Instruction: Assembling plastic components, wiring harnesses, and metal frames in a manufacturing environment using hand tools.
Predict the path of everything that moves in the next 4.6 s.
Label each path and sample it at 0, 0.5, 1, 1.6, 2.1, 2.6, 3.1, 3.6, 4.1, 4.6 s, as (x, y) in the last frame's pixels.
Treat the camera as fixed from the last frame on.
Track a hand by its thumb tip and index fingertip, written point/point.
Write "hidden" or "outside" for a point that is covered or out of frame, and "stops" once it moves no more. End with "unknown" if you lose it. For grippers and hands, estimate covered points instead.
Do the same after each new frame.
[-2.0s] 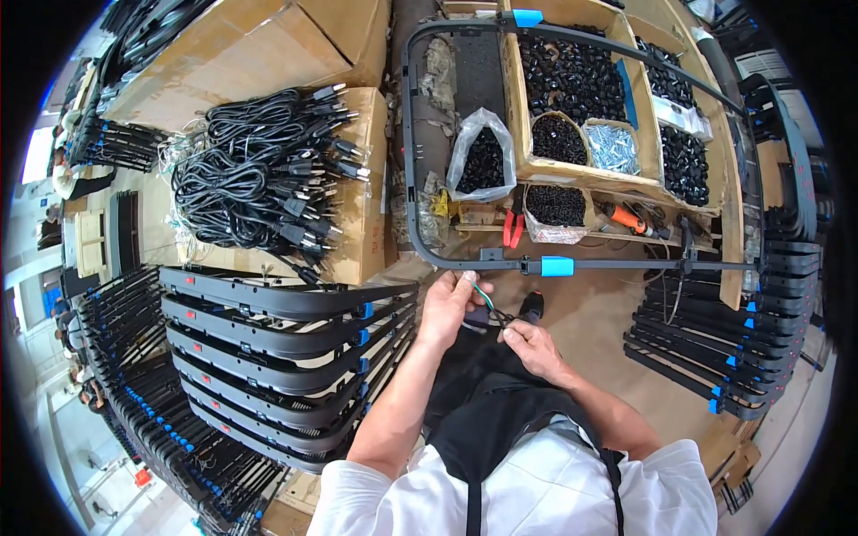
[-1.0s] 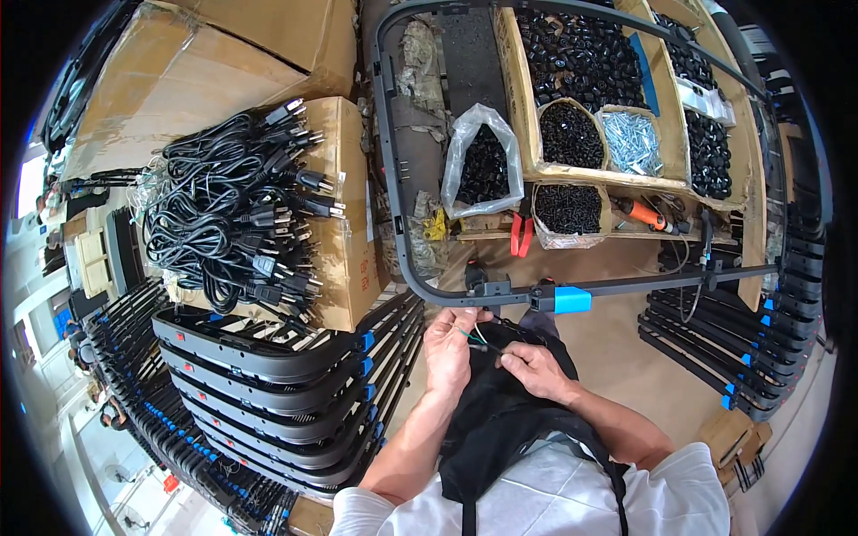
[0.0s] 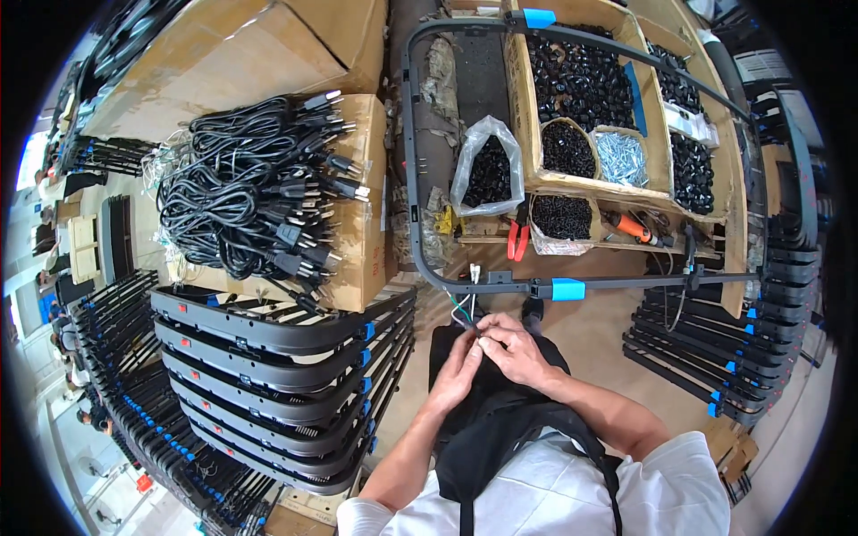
black power cord with green and white wire ends: (476, 331) (484, 315) (478, 318) (470, 316) (475, 287) (467, 265) (466, 253) (471, 256) (478, 257) (481, 256)
left hand: (478, 348)/(475, 331) (480, 338)/(485, 345) (475, 349)/(482, 345) (469, 348)/(474, 338) (471, 326)/(476, 316) (468, 284)/(470, 286) (472, 285)/(477, 287) (473, 282)/(478, 279) (480, 284)/(485, 275) (484, 286)/(494, 289)
right hand: (484, 342)/(481, 340) (491, 272)/(501, 260) (466, 237)/(469, 246) (463, 222)/(463, 233) (485, 188)/(486, 199) (457, 236)/(473, 247) (443, 205)/(453, 215) (492, 152)/(497, 153) (495, 184)/(495, 181) (490, 178)/(487, 164)

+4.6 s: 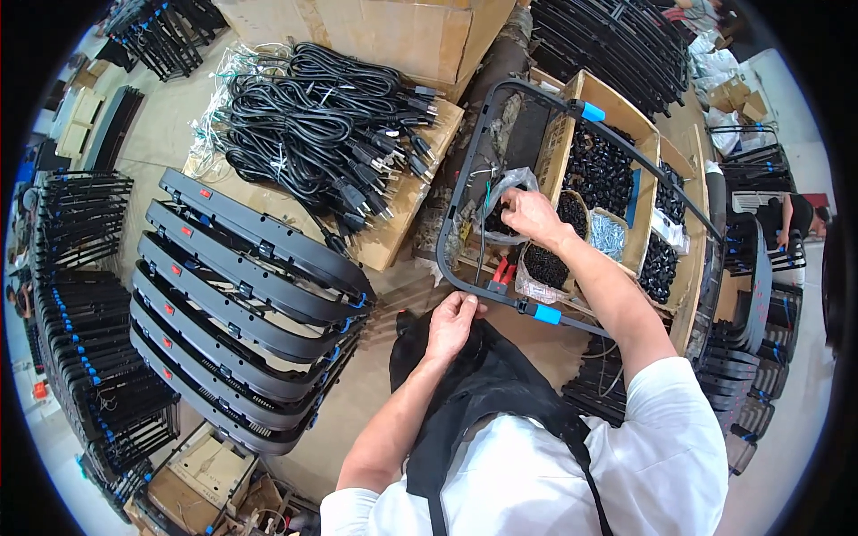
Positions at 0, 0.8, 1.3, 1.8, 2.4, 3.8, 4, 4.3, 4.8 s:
black power cord with green and white wire ends: (479, 272) (478, 278) (479, 280) (480, 283) (455, 306) (461, 301) (473, 302) stops
red-handled pliers: (505, 269) (505, 269) (505, 269) (505, 269) (505, 269) (505, 269) (505, 269) (512, 272) (492, 348)
small black plastic cord clip: (504, 205) (506, 336) (473, 306) (467, 304) (455, 303) (452, 310) (465, 314) (457, 311) (459, 305)
left hand: (473, 298)/(479, 304) (469, 292)/(474, 297) (465, 291)/(463, 293) (465, 291)/(461, 296) (452, 309)/(455, 308) (447, 317)/(453, 320) (454, 322)/(458, 325) (457, 315)/(463, 320) (458, 307)/(463, 314)
right hand: (508, 214)/(507, 204) (513, 340)/(505, 335) (486, 300)/(480, 297) (472, 296)/(464, 294) (464, 305)/(457, 293) (475, 336)/(485, 316) (480, 288)/(505, 268) (490, 274)/(507, 276) (472, 357)/(484, 331)

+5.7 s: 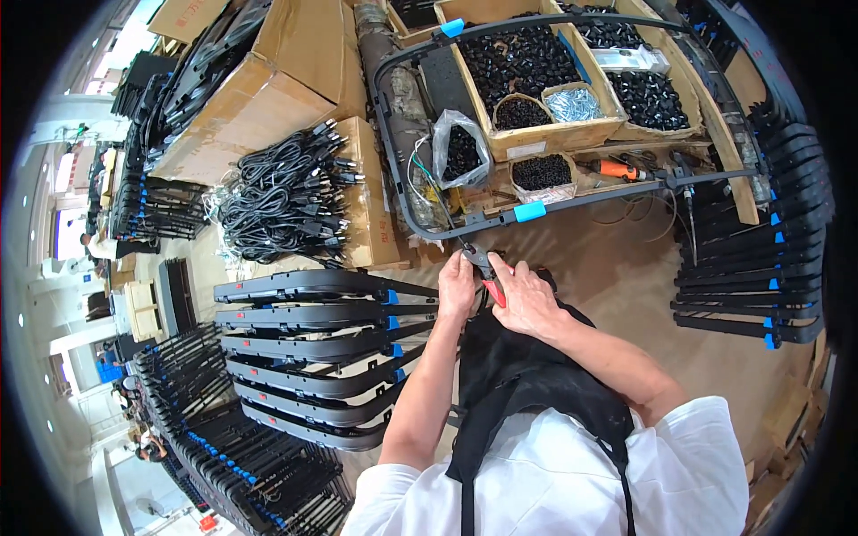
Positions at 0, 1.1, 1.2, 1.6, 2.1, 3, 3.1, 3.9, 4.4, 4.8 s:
black power cord with green and white wire ends: (460, 241) (461, 244) (467, 249) (474, 252) (449, 209) (457, 164) stops
red-handled pliers: (491, 284) (465, 275) (479, 276) (497, 274) (503, 212) (511, 206) stops
black vented plastic cover: hidden hidden hidden hidden hidden outside outside (421, 135) (414, 145) (404, 129)
left hand: (467, 254)/(476, 250) (462, 189)/(454, 200) (465, 191)/(457, 202) (464, 192)/(455, 204) (444, 203)/(437, 206) (164, 46)/(175, 9) (174, 32)/outside (411, 185)/(386, 183) (421, 187)/(399, 176) (541, 189)/(554, 177)
right hand: (501, 304)/(498, 253) (478, 295)/(484, 244) (479, 298)/(485, 247) (503, 294)/(507, 271) (489, 226)/(491, 222) (564, 98)/(544, 83) outside (440, 121)/(445, 128) (483, 127)/(484, 128) (625, 248)/(617, 259)

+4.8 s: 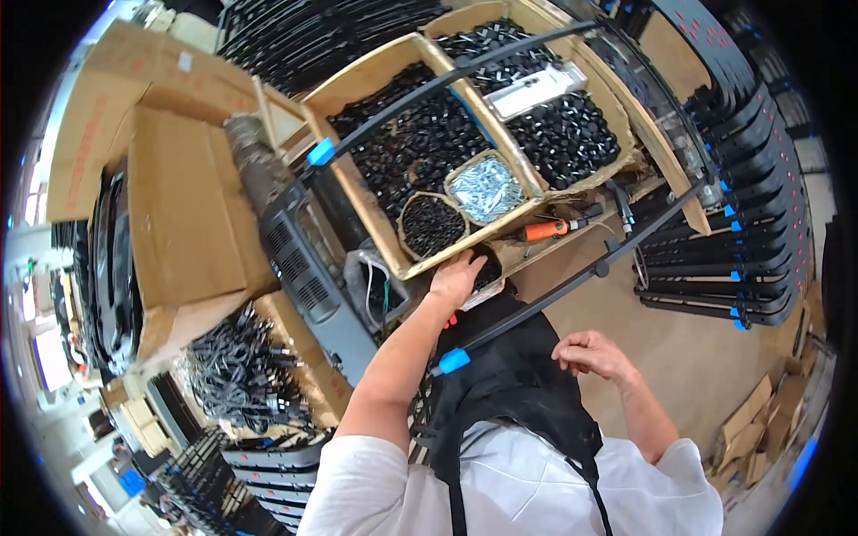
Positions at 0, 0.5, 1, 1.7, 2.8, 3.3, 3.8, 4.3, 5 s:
orange pneumatic screwdriver: (546, 229) (548, 232) (569, 235) (623, 357) (329, 316) (284, 316) (284, 323) (285, 314) (289, 296)
handful of small black screws: hidden hidden (465, 281) (464, 277) (371, 327) (380, 325) (378, 325) hidden hidden
left hand: (471, 281)/(481, 262) (475, 289)/(475, 279) (475, 269)/(479, 274) (467, 252)/(476, 267) (347, 316)/(363, 304) (364, 317)/(377, 307) (362, 316)/(373, 305) (348, 357)/(364, 353) (364, 339)/(358, 351)
right hand: (560, 349)/(555, 358) (530, 235)/(526, 243) (561, 231)/(552, 225) (591, 362)/(601, 320) (334, 331)/(313, 293) (293, 328)/(273, 305) (295, 333)/(273, 316) (297, 327)/(274, 310) (296, 317)/(272, 294)

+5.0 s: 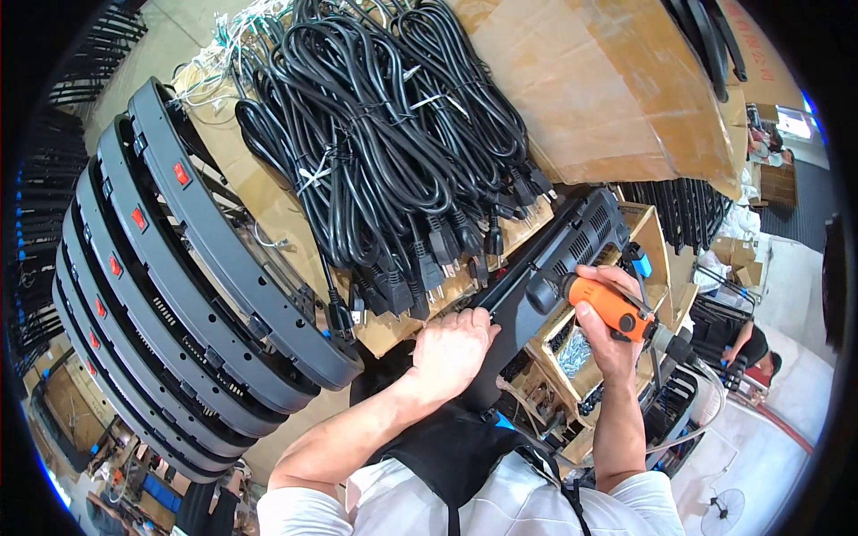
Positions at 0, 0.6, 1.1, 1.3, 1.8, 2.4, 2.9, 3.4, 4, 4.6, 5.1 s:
orange pneumatic screwdriver: (607, 307) (605, 303) (597, 300) (616, 365) (552, 479) (531, 503) (537, 481) (527, 467) (514, 451) (530, 459) (522, 468)
handful of small black screws: hidden hidden hidden (473, 382) (476, 425) (466, 449) hidden hidden hidden (427, 418) (431, 408)
left hand: (494, 334)/(475, 329) (490, 328)/(474, 325) (469, 337)/(471, 326) (479, 363)/(490, 364) (488, 399)/(495, 407) (478, 427)/(486, 433) (479, 392)/(491, 381) (471, 376)/(489, 366) (473, 382)/(479, 376) (441, 404)/(448, 403) (443, 382)/(449, 392)
right hand: (579, 308)/(601, 271) (569, 303)/(584, 274) (568, 303)/(584, 267) (588, 372)/(612, 329) (527, 476)/(555, 456) (508, 499)/(537, 485) (514, 474)/(541, 457) unknown

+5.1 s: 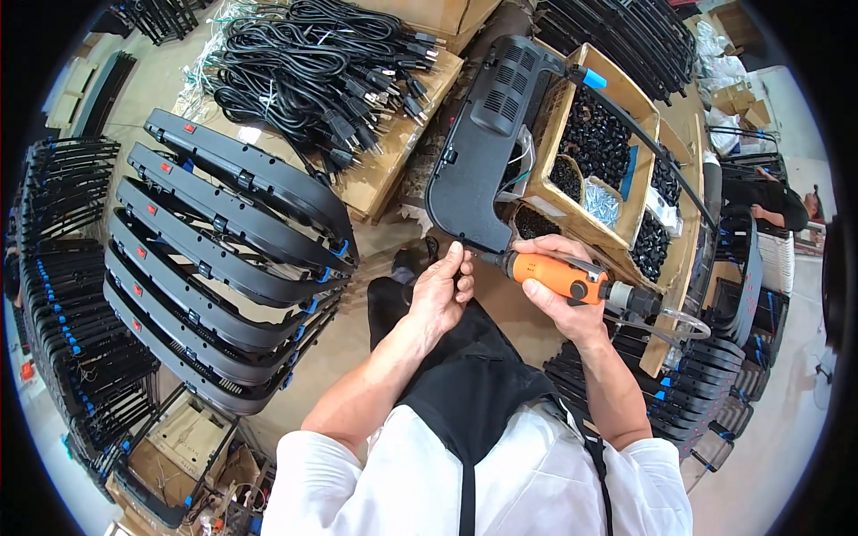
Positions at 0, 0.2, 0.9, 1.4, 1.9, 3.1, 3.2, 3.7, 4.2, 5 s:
orange pneumatic screwdriver: (559, 277) (550, 278) (520, 251) (516, 251) (541, 241) (483, 176) (484, 179) (598, 144) (649, 74) (605, 48)
handful of small black screws: (457, 279) (467, 275) (472, 282) (459, 283) (452, 254) (449, 240) (447, 240) (502, 169) (582, 119) (568, 133)
left hand: (456, 245)/(468, 255) (460, 241)/(474, 250) (463, 255)/(484, 258) (459, 258)/(468, 268) (440, 218)/(459, 230) (446, 217)/(463, 221) (440, 215)/(458, 219) (485, 132)/(503, 146) (570, 100)/(583, 106) (566, 113)/(576, 121)
right hand: (526, 286)/(536, 244) (519, 287)/(527, 246) (490, 259)/(489, 227) (486, 263)/(485, 232) (504, 254)/(508, 207) (455, 192)/(454, 162) (456, 195)/(454, 162) (566, 158)/(570, 113) (625, 72)/(627, 55) (588, 51)/(585, 41)

